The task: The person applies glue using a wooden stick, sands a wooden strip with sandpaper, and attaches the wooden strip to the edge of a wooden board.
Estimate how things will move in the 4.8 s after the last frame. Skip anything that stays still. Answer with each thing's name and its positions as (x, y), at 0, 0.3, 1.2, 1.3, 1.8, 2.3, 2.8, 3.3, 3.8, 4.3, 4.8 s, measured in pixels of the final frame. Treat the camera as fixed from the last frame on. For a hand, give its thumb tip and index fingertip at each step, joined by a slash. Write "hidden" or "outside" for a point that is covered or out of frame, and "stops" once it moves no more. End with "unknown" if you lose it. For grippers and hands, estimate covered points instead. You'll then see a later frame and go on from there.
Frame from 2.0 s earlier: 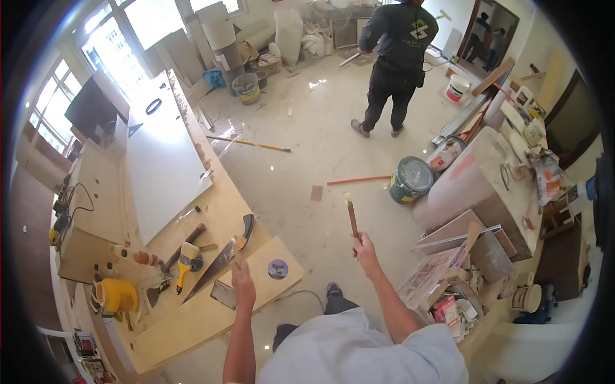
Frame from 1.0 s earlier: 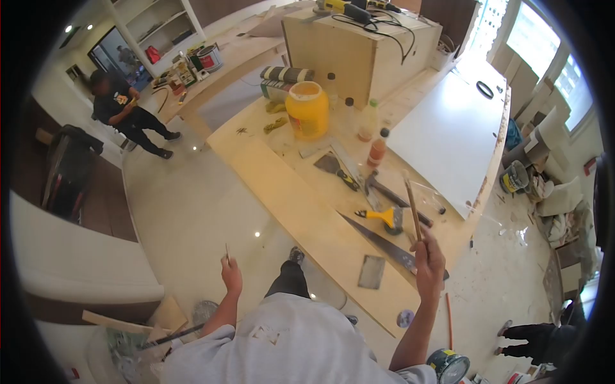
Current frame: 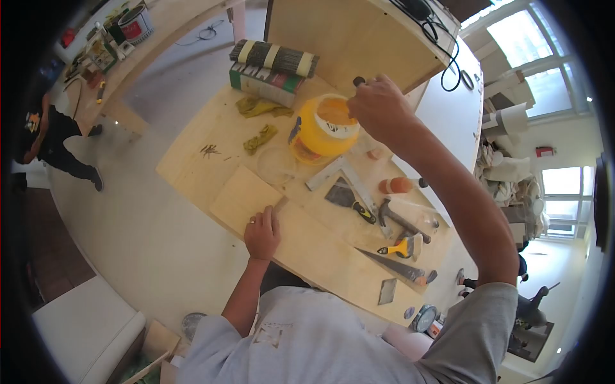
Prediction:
long brown wooden glue stick: (354, 111) (351, 109) (345, 102) (350, 106) (342, 103) (347, 102) (346, 103) (347, 104) (368, 106) (423, 171) (455, 203)
right hand: (367, 111)/(361, 115) (345, 111)/(343, 114) (360, 104)/(357, 100) (368, 104)/(362, 101) (358, 97)/(355, 100) (361, 103)/(361, 99) (364, 103)/(359, 97) (364, 97)/(360, 99) (407, 116)/(400, 103) (454, 200)/(460, 196) (468, 234)/(473, 227)

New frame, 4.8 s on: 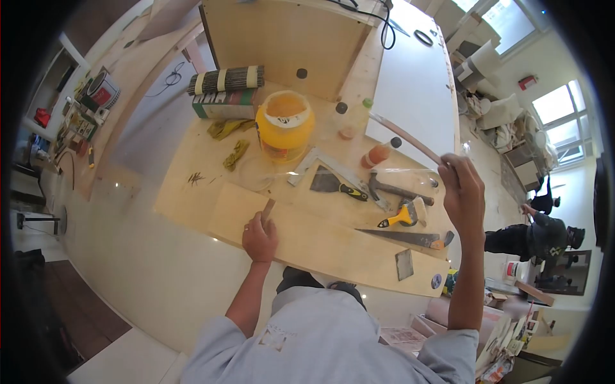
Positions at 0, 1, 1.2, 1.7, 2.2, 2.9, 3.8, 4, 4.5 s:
long brown wooden glue stick: (415, 142) (294, 96) (304, 89) (443, 134) (509, 256) (451, 364) (483, 352) (483, 358) (486, 357)
short pale wooden strip: (266, 211) (266, 212) (266, 212) (265, 213) (247, 220) hidden hidden hidden hidden
left hand: (271, 222)/(259, 213) (268, 221)/(258, 212) (267, 221)/(258, 212) (269, 222)/(258, 214) (262, 227)/(245, 218) (360, 310)/(356, 303) (439, 293)/(434, 289) (448, 292)/(443, 288) (463, 298)/(458, 293)
right hand: (443, 169)/(445, 160) (306, 90)/(304, 90) (313, 82)/(313, 81) (459, 178)/(457, 181) (503, 291)/(492, 287) (448, 369)/(447, 363) (481, 349)/(479, 349) (485, 354)/(483, 354) (486, 356)/(485, 354)

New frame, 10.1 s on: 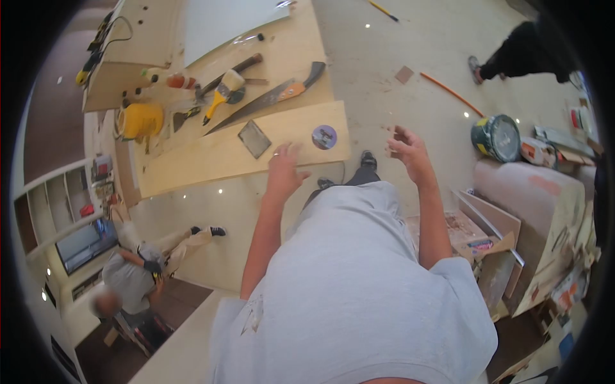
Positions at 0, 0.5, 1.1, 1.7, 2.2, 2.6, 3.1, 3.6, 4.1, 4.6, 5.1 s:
short pale wooden strip: (392, 130) (410, 134) (339, 112) (289, 109) (276, 115) (269, 122) (348, 113) (379, 157) (382, 150) (381, 159) (357, 146)
long plywood board with round sticker: (229, 152) (227, 155) (232, 151) (236, 150) (229, 156) (225, 153) (220, 163) (216, 163) (217, 157) stops
left hand: (307, 174)/(300, 145) (313, 144)/(306, 111) (320, 168)/(313, 122) (321, 161)/(311, 134) (308, 169)/(300, 144) (298, 169)/(290, 147) (293, 184)/(293, 139) (287, 178)/(296, 125) (283, 168)/(295, 116) (291, 170)/(306, 121) (302, 174)/(308, 122)
right hand: (391, 140)/(389, 130) (409, 147)/(402, 140) (332, 123)/(331, 116) (302, 114)/(300, 106) (290, 121)/(288, 115) (283, 127)/(282, 122) (345, 125)/(350, 122) (372, 163)/(380, 166) (381, 158)/(387, 156) (379, 169)/(386, 164) (357, 152)/(359, 149)

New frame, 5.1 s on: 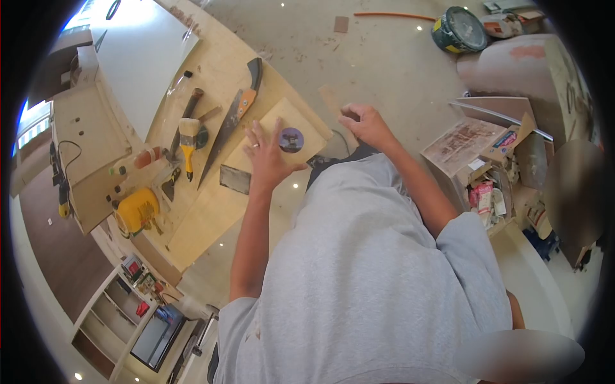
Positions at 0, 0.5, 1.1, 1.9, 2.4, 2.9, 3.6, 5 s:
short pale wooden strip: (338, 113) (330, 110) (359, 123) (312, 203) (246, 210) (199, 225) (194, 221) (367, 245)
gray sandpaper block: (235, 179) (235, 179) (235, 179) (235, 179) (235, 179) (230, 181) (247, 194) (377, 260)
left hand: (303, 170)/(278, 119) (303, 168)/(277, 120) (300, 167)/(272, 126) (300, 221)/(302, 213) (243, 210)/(250, 192) (188, 225)/(191, 207) (185, 220)/(190, 200) (372, 252)/(384, 237)
right hand: (341, 118)/(342, 115) (332, 117)/(333, 112) (359, 127)/(359, 116) (307, 215)/(318, 196) (251, 221)/(250, 210) (235, 194)/(229, 179) (236, 208)/(244, 179) (369, 265)/(394, 244)

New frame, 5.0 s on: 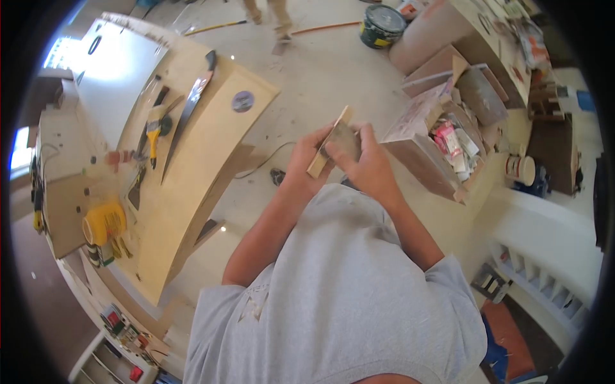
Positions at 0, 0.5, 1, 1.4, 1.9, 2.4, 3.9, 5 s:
short pale wooden strip: (330, 142) (421, 168) (422, 179) (422, 189) (428, 188) (437, 193) (237, 235) (225, 68)
gray sandpaper block: (344, 144) (434, 163) (424, 191) (428, 180) (415, 202) (431, 159) (204, 157) (204, 157)
left hand: (337, 147)/(343, 126) (429, 165)/(429, 157) (429, 182)/(429, 167) (429, 186)/(427, 175) (434, 182)/(434, 173) (444, 183)/(443, 182) (243, 237)/(240, 236) (235, 103)/(229, 96)
right hand: (334, 140)/(356, 127) (436, 166)/(440, 163) (435, 193)/(438, 184) (433, 192)/(435, 185) (433, 200)/(437, 187) (442, 159)/(442, 159) (216, 154)/(210, 139) (222, 71)/(222, 72)

